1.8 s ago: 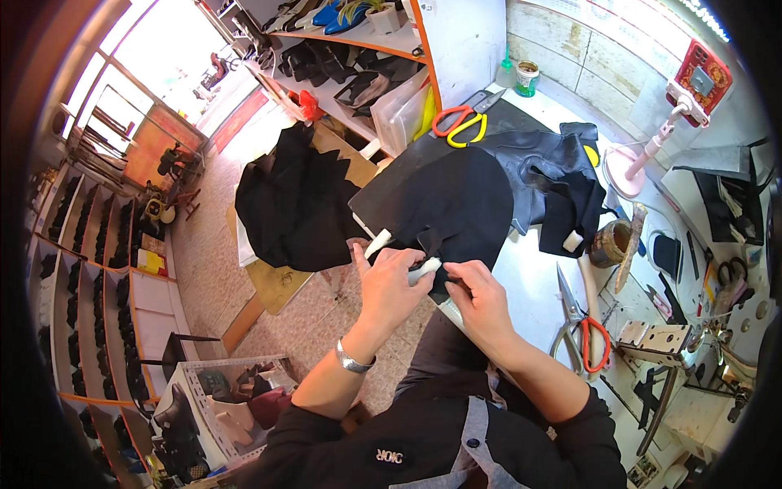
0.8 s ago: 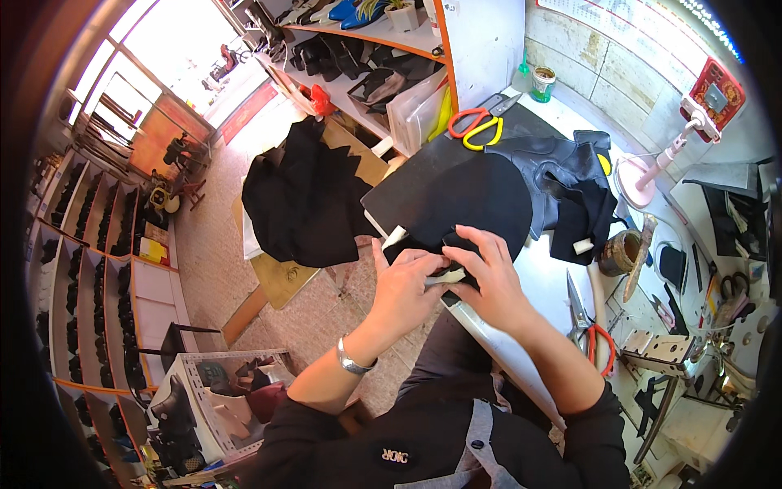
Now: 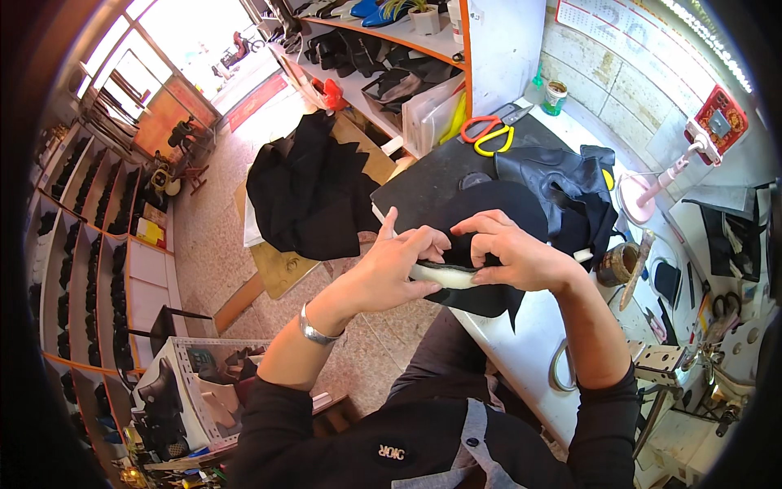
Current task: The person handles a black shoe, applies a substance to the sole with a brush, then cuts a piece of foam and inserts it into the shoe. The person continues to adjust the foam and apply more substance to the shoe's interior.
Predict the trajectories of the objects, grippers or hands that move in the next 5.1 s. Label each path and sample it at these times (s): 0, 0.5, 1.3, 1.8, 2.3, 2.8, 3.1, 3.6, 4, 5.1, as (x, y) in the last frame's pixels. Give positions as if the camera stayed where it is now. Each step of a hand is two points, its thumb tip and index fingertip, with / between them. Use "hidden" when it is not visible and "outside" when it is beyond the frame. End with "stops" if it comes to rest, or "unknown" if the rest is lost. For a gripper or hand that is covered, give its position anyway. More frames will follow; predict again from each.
black shoe upper: (489, 238) (501, 236) (507, 241) (507, 243) (506, 262) (509, 261) (514, 262) (505, 261) (502, 271) (510, 273)
white foam strip: (445, 278) (469, 270) (490, 258) (495, 264) (520, 297) (518, 296) (533, 291) (543, 296) (554, 326) (567, 318)
left hand: (434, 287)/(444, 248) (451, 289)/(461, 257) (485, 278)/(478, 269) (493, 276)/(482, 266) (498, 304)/(493, 293) (511, 315)/(509, 296) (525, 299)/(520, 287) (529, 294)/(525, 292) (530, 328)/(546, 309) (546, 316)/(562, 303)
right hand: (476, 284)/(484, 267) (494, 279)/(489, 264) (501, 262)/(502, 250) (503, 265)/(508, 254) (548, 302)/(541, 285) (542, 300)/(545, 290) (541, 300)/(548, 286) (541, 310)/(548, 295) (562, 336)/(569, 317) (562, 328)/(571, 314)

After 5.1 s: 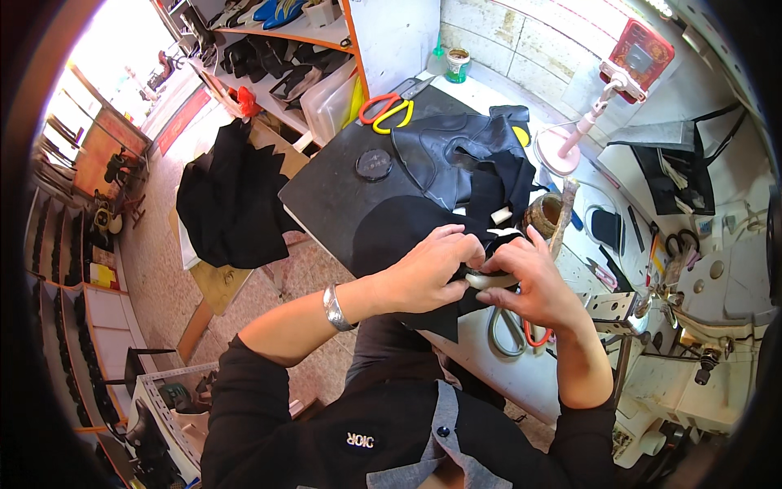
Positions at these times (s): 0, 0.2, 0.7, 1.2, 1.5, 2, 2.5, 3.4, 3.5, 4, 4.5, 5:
black shoe upper: (413, 244) (413, 246) (410, 246) (416, 277) (421, 266) (433, 252) (437, 261) (418, 259) (414, 258) (410, 260) (408, 256) (402, 255)
white foam strip: (486, 281) (478, 280) (468, 278) (483, 268) (475, 261) (511, 301) (514, 315) (504, 297) (504, 295) (503, 297) (488, 285) (476, 275)
wooden glue brush: (562, 220) (562, 220) (562, 220) (562, 220) (562, 220) (558, 220) (592, 229) (579, 237) (558, 255) (530, 236) (546, 290) (535, 294)
left hand: (463, 283)/(476, 267) (462, 285)/(475, 266) (453, 276)/(464, 260) (457, 278)/(472, 262) (430, 266)/(447, 258) (466, 325)/(471, 302) (485, 316)/(486, 304) (466, 257)/(472, 250) (464, 256)/(468, 248) (464, 257)/(471, 247) (460, 241)/(462, 232) (452, 229)/(454, 220)
right hand: (483, 292)/(489, 277) (478, 288)/(486, 275) (465, 284)/(477, 274) (463, 290)/(468, 278) (570, 251)/(580, 230) (547, 241)/(555, 210) (589, 223)/(595, 223) (611, 233)/(605, 240) (586, 247)/(581, 248) (553, 219)/(552, 221) (571, 266)/(568, 275) (560, 278)/(553, 282)

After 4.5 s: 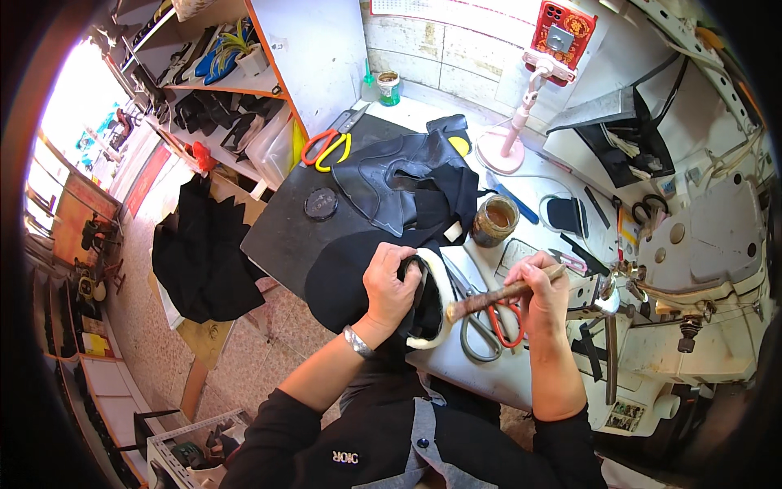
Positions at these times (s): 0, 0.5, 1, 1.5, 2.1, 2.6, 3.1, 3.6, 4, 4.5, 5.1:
black shoe upper: (364, 286) (360, 286) (374, 291) (377, 285) (378, 293) (378, 289) (372, 299) (374, 304) (372, 312) (348, 307) (347, 310)
white foam strip: (447, 298) (434, 292) (472, 299) (472, 295) (443, 242) (431, 254) (394, 247) (389, 249) (366, 273) (335, 265) (325, 268)
wooden glue brush: (503, 292) (494, 298) (526, 221) (534, 221) (457, 330) (479, 289) (459, 272) (437, 277) (461, 259) (488, 231) (431, 288)
left hand: (412, 262)/(411, 254) (402, 251)/(402, 243) (424, 282)/(417, 251) (428, 326)/(430, 311) (420, 288)/(413, 273) (405, 306)/(397, 291) (370, 300)/(363, 284) (348, 305)/(360, 289) (327, 319)/(345, 295) (293, 304)/(329, 261) (313, 288)/(367, 260)
right hand: (523, 264)/(523, 274) (515, 279)/(508, 284) (523, 210)/(531, 220) (564, 207)/(548, 221) (450, 385)/(476, 346) (514, 299)/(509, 291) (515, 288)/(508, 278) (482, 266)/(472, 270) (512, 240)/(497, 252) (525, 237)/(518, 229) (443, 331)/(452, 320)

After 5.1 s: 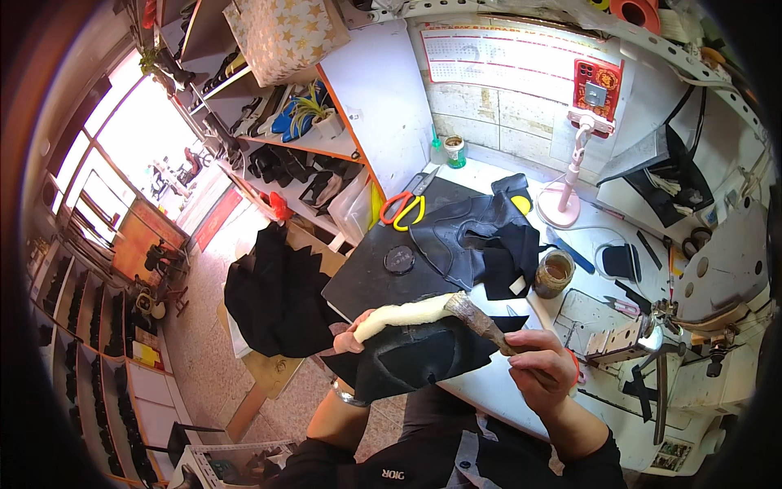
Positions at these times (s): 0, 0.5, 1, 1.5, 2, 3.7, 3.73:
black shoe upper: (422, 350) (434, 351) (437, 345) (408, 348) (408, 361) (411, 325) (413, 325)
white foam strip: (406, 314) (427, 300) (430, 294) (389, 303) (383, 318) (454, 331) (456, 331)
wooden glue brush: (494, 333) (474, 345) (458, 352) (505, 318) (567, 270) stops
left hand: (397, 328)/(440, 309) (397, 351)/(412, 321) (410, 350)/(417, 322) (407, 322)/(420, 295) (331, 347)/(362, 323) (377, 341)/(376, 333) (378, 334)/(377, 330)
right hand: (502, 369)/(510, 358) (490, 394)/(494, 386) (471, 399)/(471, 392) (531, 347)/(533, 343) (563, 301)/(568, 289) (477, 339)/(468, 343) (478, 339)/(468, 344)

